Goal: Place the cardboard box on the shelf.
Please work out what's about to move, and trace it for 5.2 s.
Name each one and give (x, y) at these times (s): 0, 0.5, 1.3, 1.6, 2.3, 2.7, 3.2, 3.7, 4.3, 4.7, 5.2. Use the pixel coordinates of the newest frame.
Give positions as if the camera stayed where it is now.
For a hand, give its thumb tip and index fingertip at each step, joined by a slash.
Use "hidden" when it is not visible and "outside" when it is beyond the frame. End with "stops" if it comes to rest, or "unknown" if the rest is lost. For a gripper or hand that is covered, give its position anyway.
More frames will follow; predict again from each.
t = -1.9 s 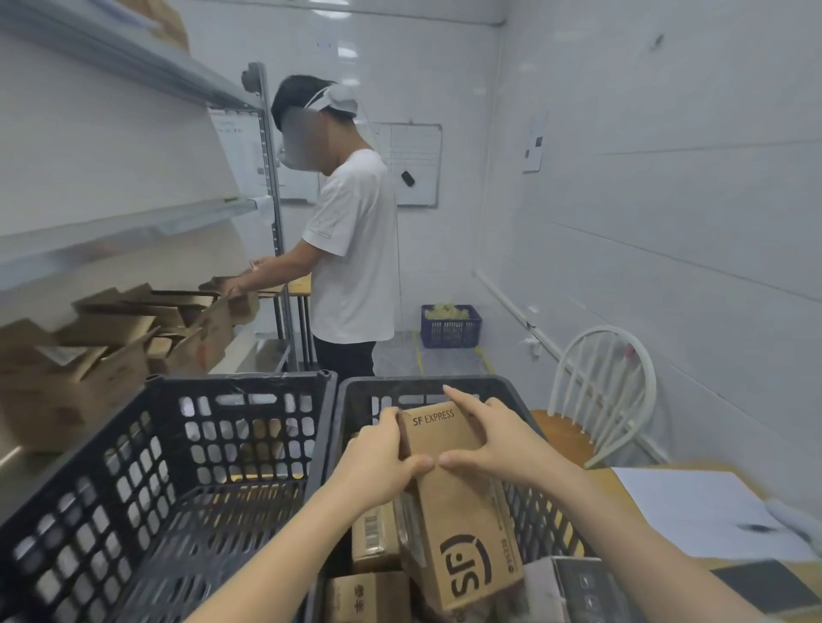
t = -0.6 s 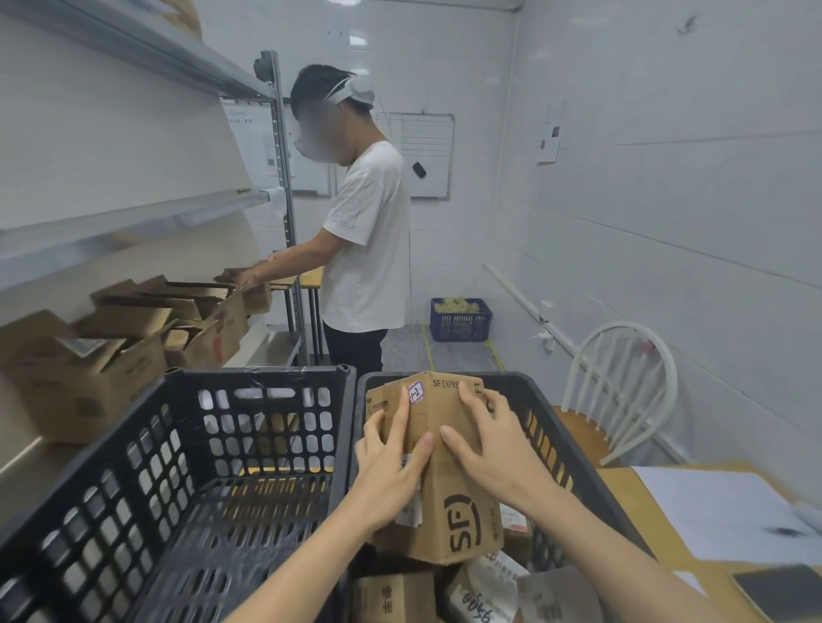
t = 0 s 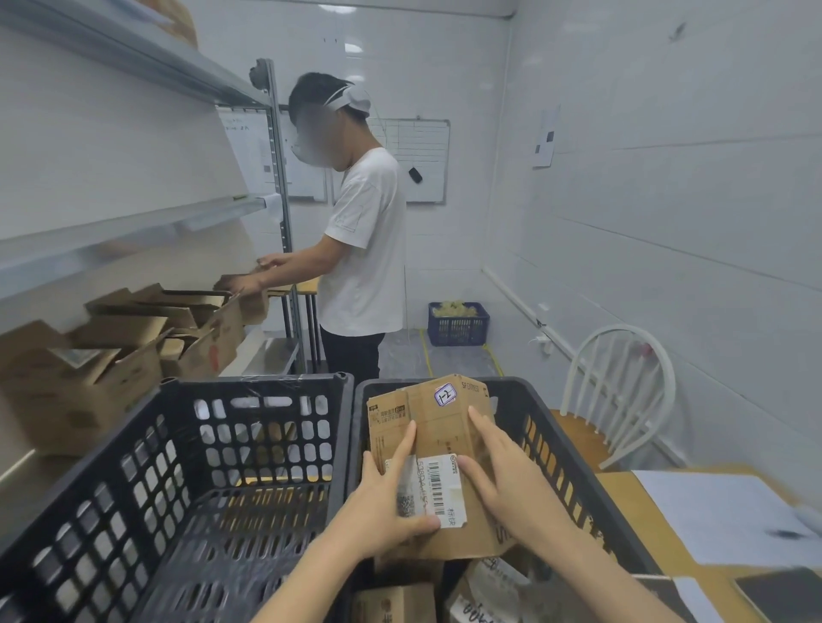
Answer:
SF Express cardboard box labeled 1-2: (434, 466) (435, 467) (448, 379) (443, 367) (414, 433) (416, 435) (400, 433) (399, 438) (393, 427) (376, 417) (321, 410)
left hand: (446, 520)/(411, 418) (451, 523)/(407, 425) (461, 450)/(417, 340) (455, 441)/(411, 330) (433, 520)/(377, 397) (438, 528)/(375, 395) (419, 521)/(356, 394) (407, 539)/(307, 393) (401, 522)/(332, 383) (382, 499)/(307, 380) (327, 500)/(240, 373)
right hand: (456, 454)/(470, 400) (458, 485)/(480, 408) (474, 413)/(517, 344) (467, 402)/(504, 327) (442, 476)/(472, 387) (444, 478)/(481, 386) (431, 481)/(469, 384) (425, 485)/(469, 391) (418, 473)/(459, 375) (409, 453)/(445, 361) (395, 441)/(417, 356)

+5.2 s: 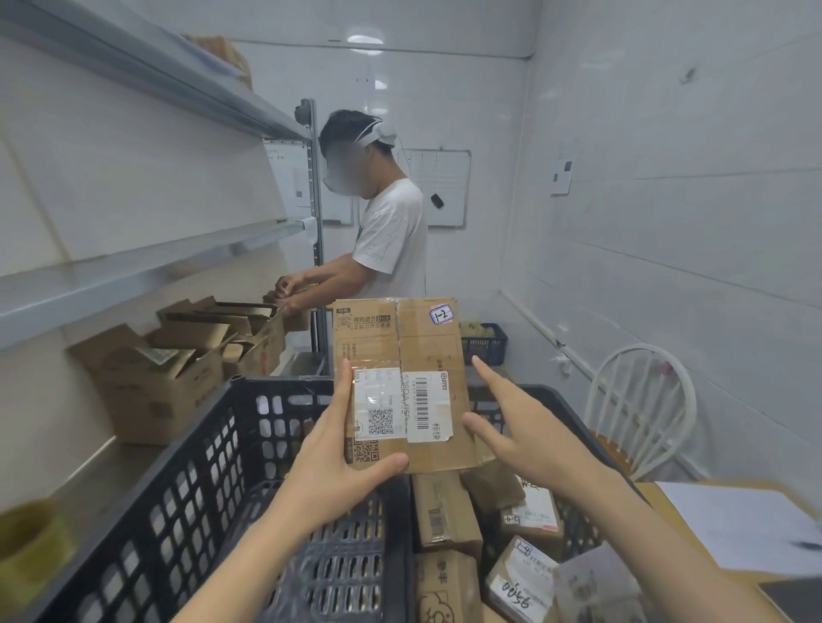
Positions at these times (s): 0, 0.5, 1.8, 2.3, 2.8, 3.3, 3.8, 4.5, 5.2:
SF Express cardboard box labeled 1-2: (403, 385) (371, 395) hidden hidden hidden hidden hidden hidden hidden
left hand: (408, 455)/(343, 354) (376, 472)/(300, 355) unknown
right hand: (459, 414)/(473, 348) (455, 421)/(453, 365) unknown

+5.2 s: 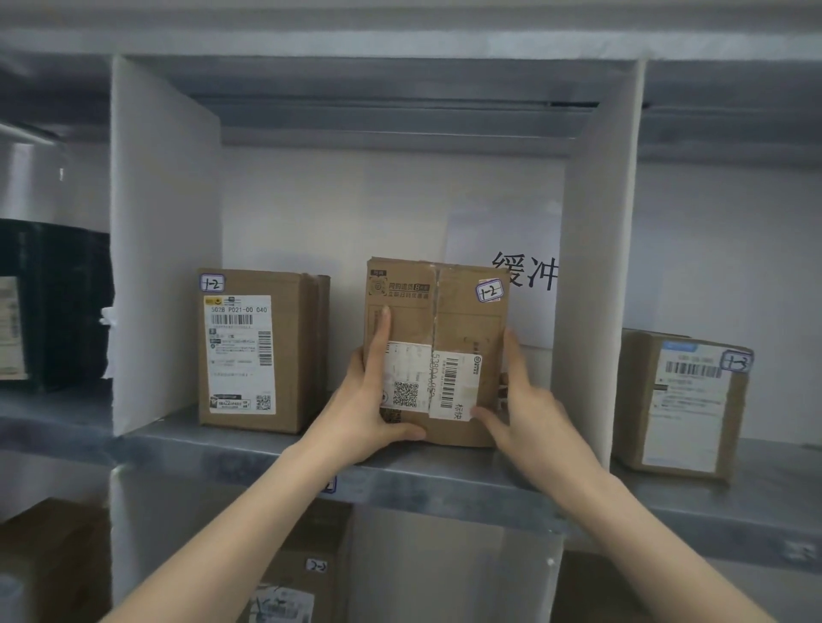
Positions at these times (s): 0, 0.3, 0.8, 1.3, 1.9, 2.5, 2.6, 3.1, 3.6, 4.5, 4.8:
SF Express cardboard box labeled 1-2: (434, 353) (433, 353) (396, 358) (396, 358) hidden hidden hidden hidden hidden hidden hidden
left hand: (430, 429)/(382, 304) (429, 422)/(386, 307) (351, 388)/(347, 352) outside/(783, 434) unknown
right hand: (470, 405)/(502, 321) (476, 402)/(496, 325) (463, 408)/(475, 376) outside unknown

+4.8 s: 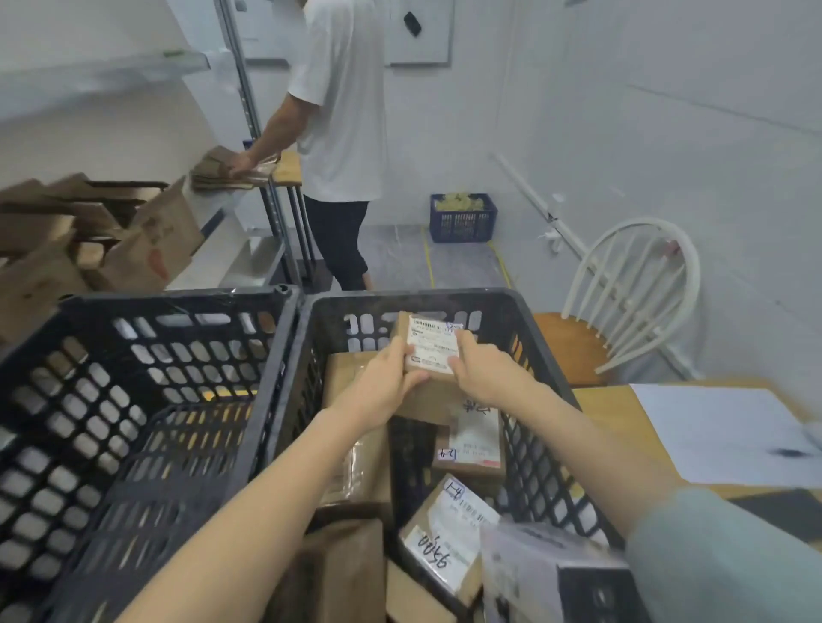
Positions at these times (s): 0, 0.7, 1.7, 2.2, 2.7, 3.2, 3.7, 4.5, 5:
small cardboard box labeled 2-2: (429, 366) (414, 359) (409, 354) (393, 348) (375, 341) (366, 332) (319, 302) (229, 304) (63, 439)
left hand: (426, 369)/(411, 355) (420, 405)/(390, 322) (419, 424)/(362, 306) (394, 410)/(333, 294) (382, 413)/(331, 290) (372, 402)/(321, 277) (315, 379)/(246, 236) (216, 412)/(48, 191) unknown
right hand: (453, 356)/(461, 331) (437, 375)/(443, 306) (425, 391)/(431, 293) (415, 400)/(414, 283) (398, 402)/(404, 278) (393, 375)/(397, 266) (407, 320)/(409, 269) (354, 328)/(351, 223) (296, 476)/(257, 286)

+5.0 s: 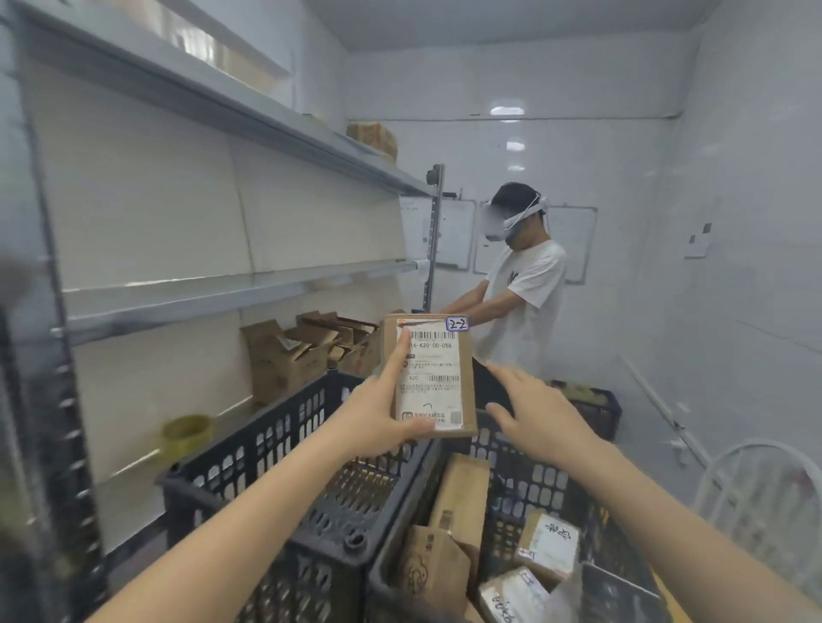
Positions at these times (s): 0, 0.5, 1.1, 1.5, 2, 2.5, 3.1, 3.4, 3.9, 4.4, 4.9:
small cardboard box labeled 2-2: (429, 375) (226, 422) hidden hidden hidden hidden hidden hidden hidden hidden hidden
left hand: (436, 419)/(406, 324) (247, 486)/(182, 342) unknown
right hand: (485, 398)/(486, 351) (333, 433)/(337, 363) unknown

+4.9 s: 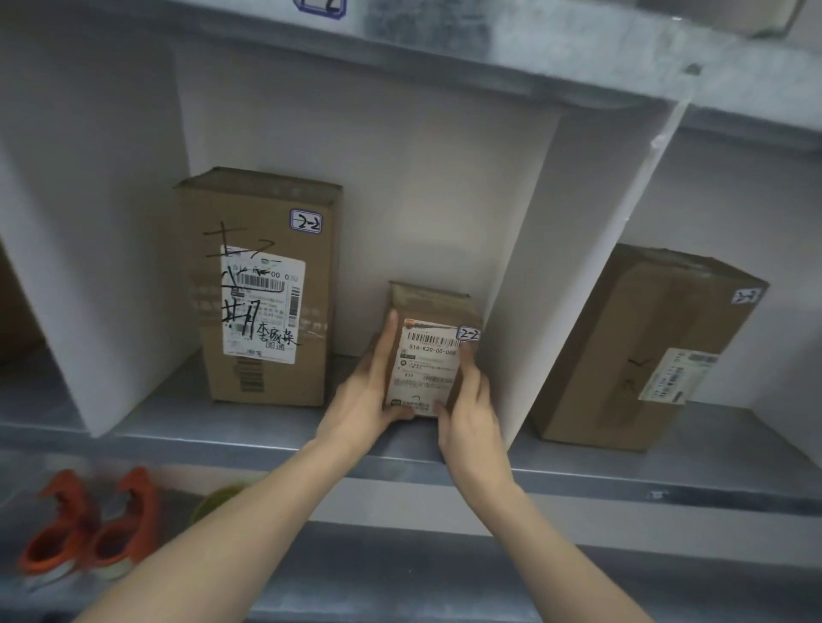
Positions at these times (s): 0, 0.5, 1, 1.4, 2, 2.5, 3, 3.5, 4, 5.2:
left hand: (417, 408)/(390, 310) (397, 356)/(372, 248) (478, 201)/(472, 183) outside unknown
right hand: (437, 404)/(461, 342) (456, 338)/(463, 277) (566, 204)/(559, 148) outside unknown

